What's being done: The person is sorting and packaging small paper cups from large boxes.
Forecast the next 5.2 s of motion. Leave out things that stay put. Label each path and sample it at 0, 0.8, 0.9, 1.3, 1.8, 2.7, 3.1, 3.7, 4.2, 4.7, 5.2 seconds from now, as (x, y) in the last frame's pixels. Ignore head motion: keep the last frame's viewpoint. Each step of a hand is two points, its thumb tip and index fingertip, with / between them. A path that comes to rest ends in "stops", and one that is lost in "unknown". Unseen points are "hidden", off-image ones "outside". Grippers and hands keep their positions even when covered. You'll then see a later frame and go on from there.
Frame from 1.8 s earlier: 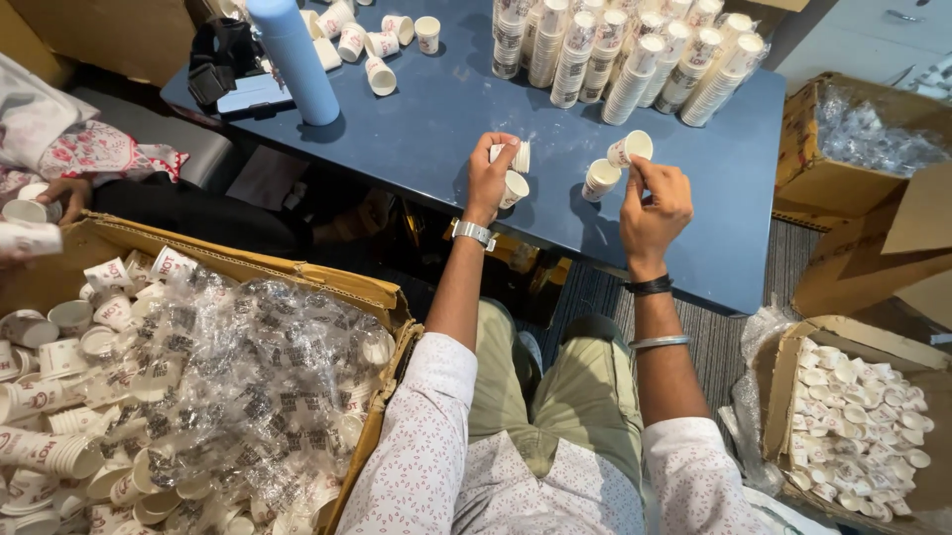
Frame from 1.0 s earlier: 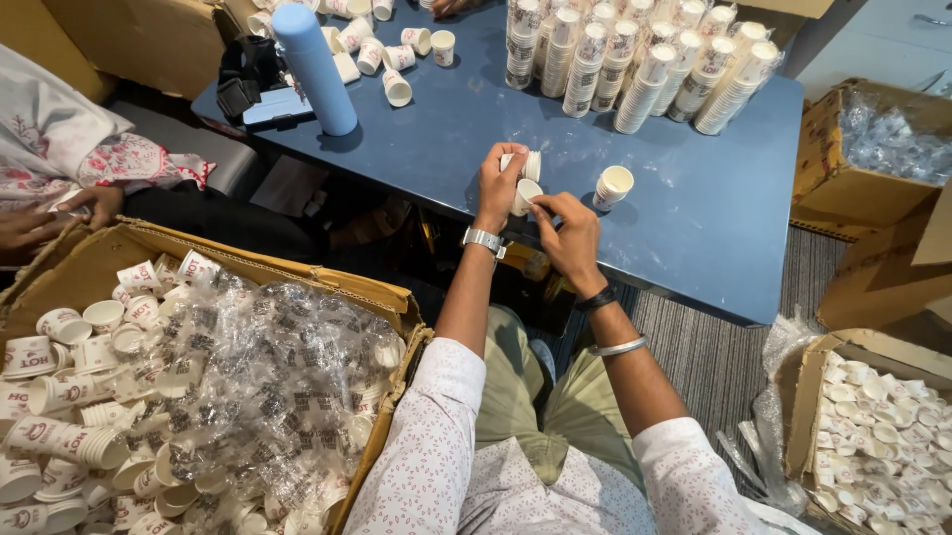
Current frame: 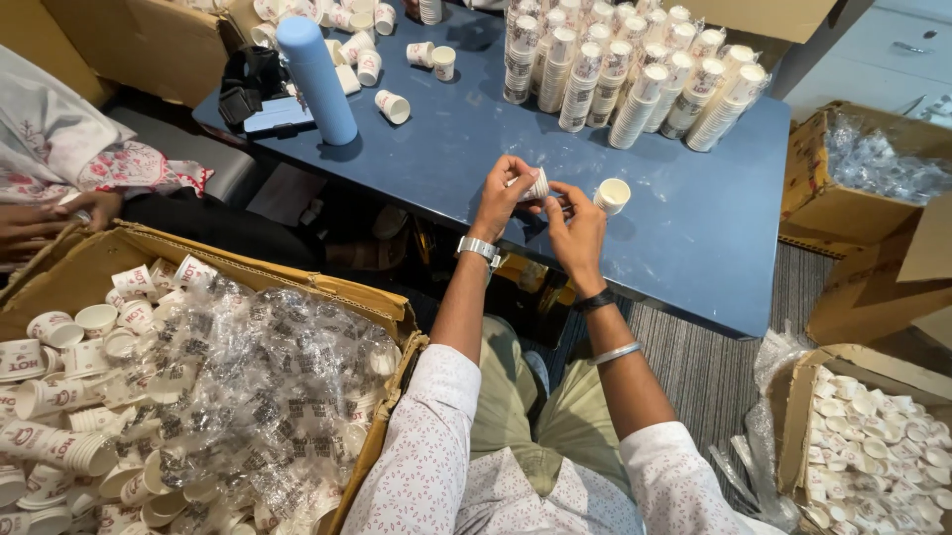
short stack of paper cups: (531, 184) (525, 180) (525, 181) (532, 187) (528, 184) (530, 193) (529, 190) (528, 192) (620, 172) (596, 194) hidden
white paper cup: hidden hidden hidden hidden (632, 165) (613, 199) hidden hidden hidden hidden hidden
white paper cup: hidden hidden hidden hidden hidden (542, 188) (625, 177) (610, 195) hidden hidden hidden
left hand: (533, 171)/(528, 170) (539, 169)/(533, 166) (539, 169)/(533, 166) (543, 180)/(543, 173) (539, 171)/(540, 169) (524, 165)/(538, 180) (522, 162)/(537, 179) (505, 161)/(533, 181) (496, 158)/(527, 174) (517, 170)/(525, 185) (537, 354)/(517, 317)
right hand: (549, 198)/(553, 184) (638, 193)/(632, 190) (629, 205)/(619, 199) (549, 204)/(551, 194) (640, 181)/(643, 175) (553, 199)/(552, 193) (642, 187)/(637, 180) (530, 207)/(532, 199) (634, 178)/(635, 177) (602, 200)/(599, 192) (388, 302)/(384, 300)

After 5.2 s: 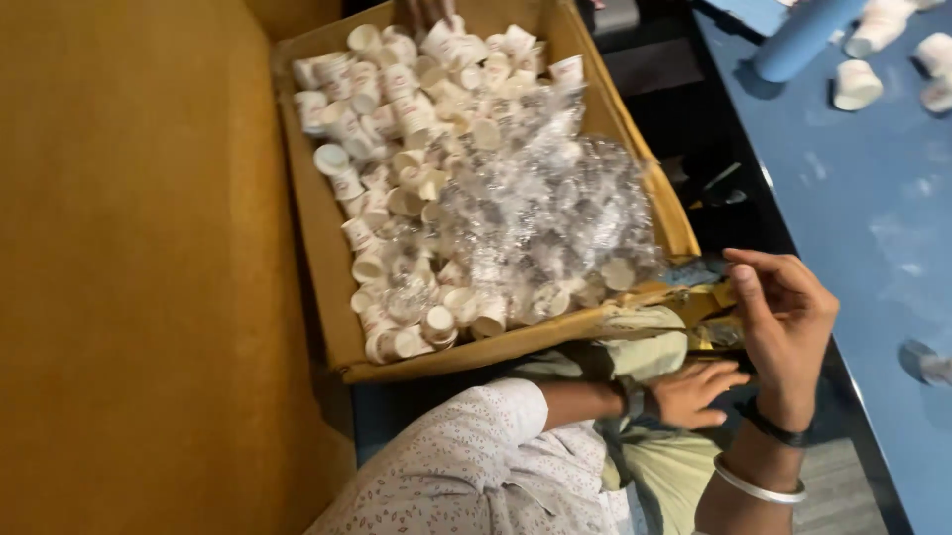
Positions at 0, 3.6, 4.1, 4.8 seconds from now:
handful of paper cups: hidden hidden (432, 158) (670, 63)
right hand: (736, 262)/(731, 257) (433, 179)/(429, 166) (434, 181)/(422, 148) (717, 93)/(688, 0)

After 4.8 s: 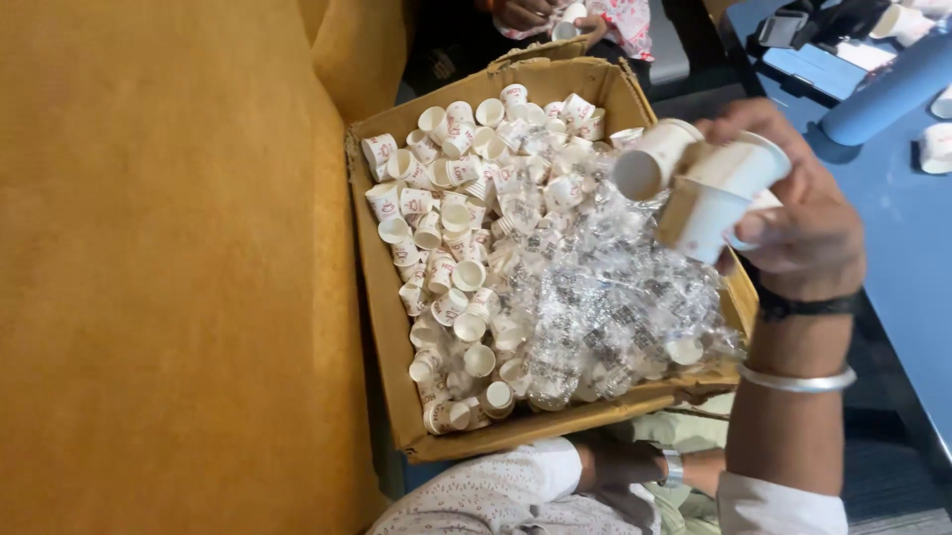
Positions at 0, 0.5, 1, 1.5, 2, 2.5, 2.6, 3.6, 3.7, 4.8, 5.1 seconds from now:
handful of paper cups: (702, 186) outside outside outside outside outside outside outside outside outside outside
white paper cup: hidden hidden hidden hidden (936, 436) outside outside outside outside hidden hidden
left hand: (778, 433)/(810, 459) (850, 337)/(868, 327) outside outside outside outside outside outside outside outside outside
right hand: (747, 215)/(717, 136) outside outside outside outside outside outside outside outside outside outside

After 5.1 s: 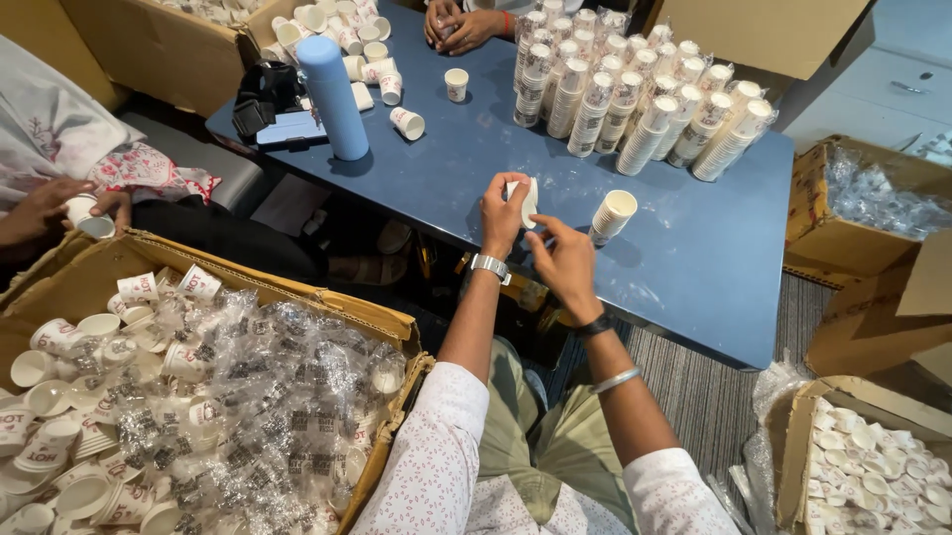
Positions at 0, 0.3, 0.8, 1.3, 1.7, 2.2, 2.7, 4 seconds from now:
handful of paper cups: (525, 201) (523, 190) (522, 191) (532, 202) (526, 195) (522, 197) (524, 196) (631, 190)
white paper cup: hidden (575, 190) (621, 203) (622, 206) (622, 206) hidden hidden hidden
white paper cup: hidden hidden hidden hidden (556, 198) (648, 176) (624, 195) hidden
left hand: (525, 179)/(524, 179) (521, 179)/(522, 180) (523, 178)/(525, 179) (530, 180)/(530, 193) (520, 168)/(529, 189) (515, 172)/(526, 189) (509, 165)/(528, 185) (494, 167)/(525, 171)
right hand: (533, 232)/(535, 214) (583, 206)/(586, 198) (635, 221)/(625, 207) (533, 223)/(538, 213) (566, 210)/(565, 203) (656, 195)/(658, 184) (607, 207)/(609, 180) (643, 200)/(645, 191)

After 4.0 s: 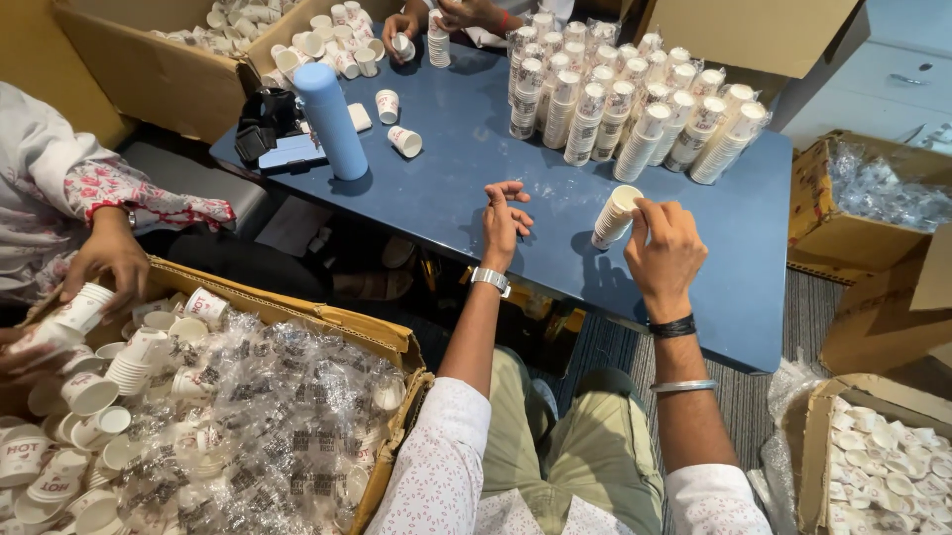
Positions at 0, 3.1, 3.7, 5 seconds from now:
bunch of printed paper cups: hidden outside (8, 463) (472, 250)
right hand: (637, 212)/(639, 202) outside outside (482, 244)/(482, 218)

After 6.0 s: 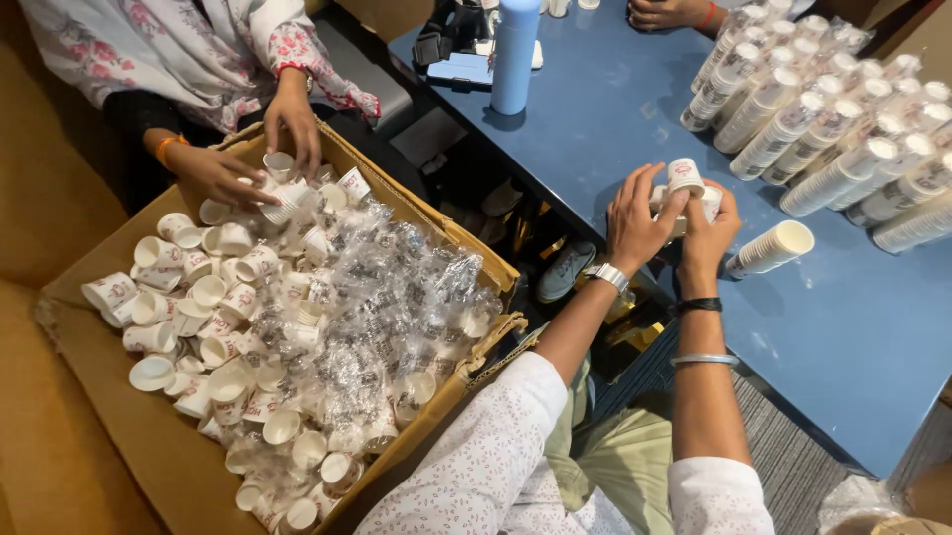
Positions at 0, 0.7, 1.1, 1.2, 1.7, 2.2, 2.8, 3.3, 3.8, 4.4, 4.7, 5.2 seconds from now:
nested white paper cups: hidden (676, 147) (678, 146) (678, 146) (681, 151) (703, 130) (712, 322) (649, 342) (631, 379) (636, 325) (624, 354) (625, 365)
white paper cup: hidden hidden hidden hidden hidden hidden hidden (717, 330) (816, 242) (809, 244) (809, 244) hidden
white paper cup with red print: hidden hidden (661, 251) (661, 251) (661, 251) (661, 251) (661, 251) (661, 251) (661, 251) (665, 268) (712, 249) (795, 239)
left hand: (687, 196)/(661, 163) (658, 165)/(651, 152) (657, 143)/(650, 131) (677, 130)/(664, 116) (703, 162)/(686, 131) (747, 131)/(684, 99) (727, 332)/(729, 290) (663, 346)/(662, 323) (628, 368)/(641, 366) (630, 319)/(645, 309) (619, 345)/(631, 340) (625, 357)/(636, 351)
right hand: (689, 192)/(697, 182) (706, 186)/(720, 178) (710, 198)/(726, 185) (712, 200)/(726, 186) (703, 198)/(708, 186) (726, 217)/(717, 208) (755, 350)/(770, 335) (751, 345)/(753, 343) (831, 256)/(831, 249) (692, 283)/(695, 276) (744, 270)/(744, 263) (823, 266)/(816, 249)

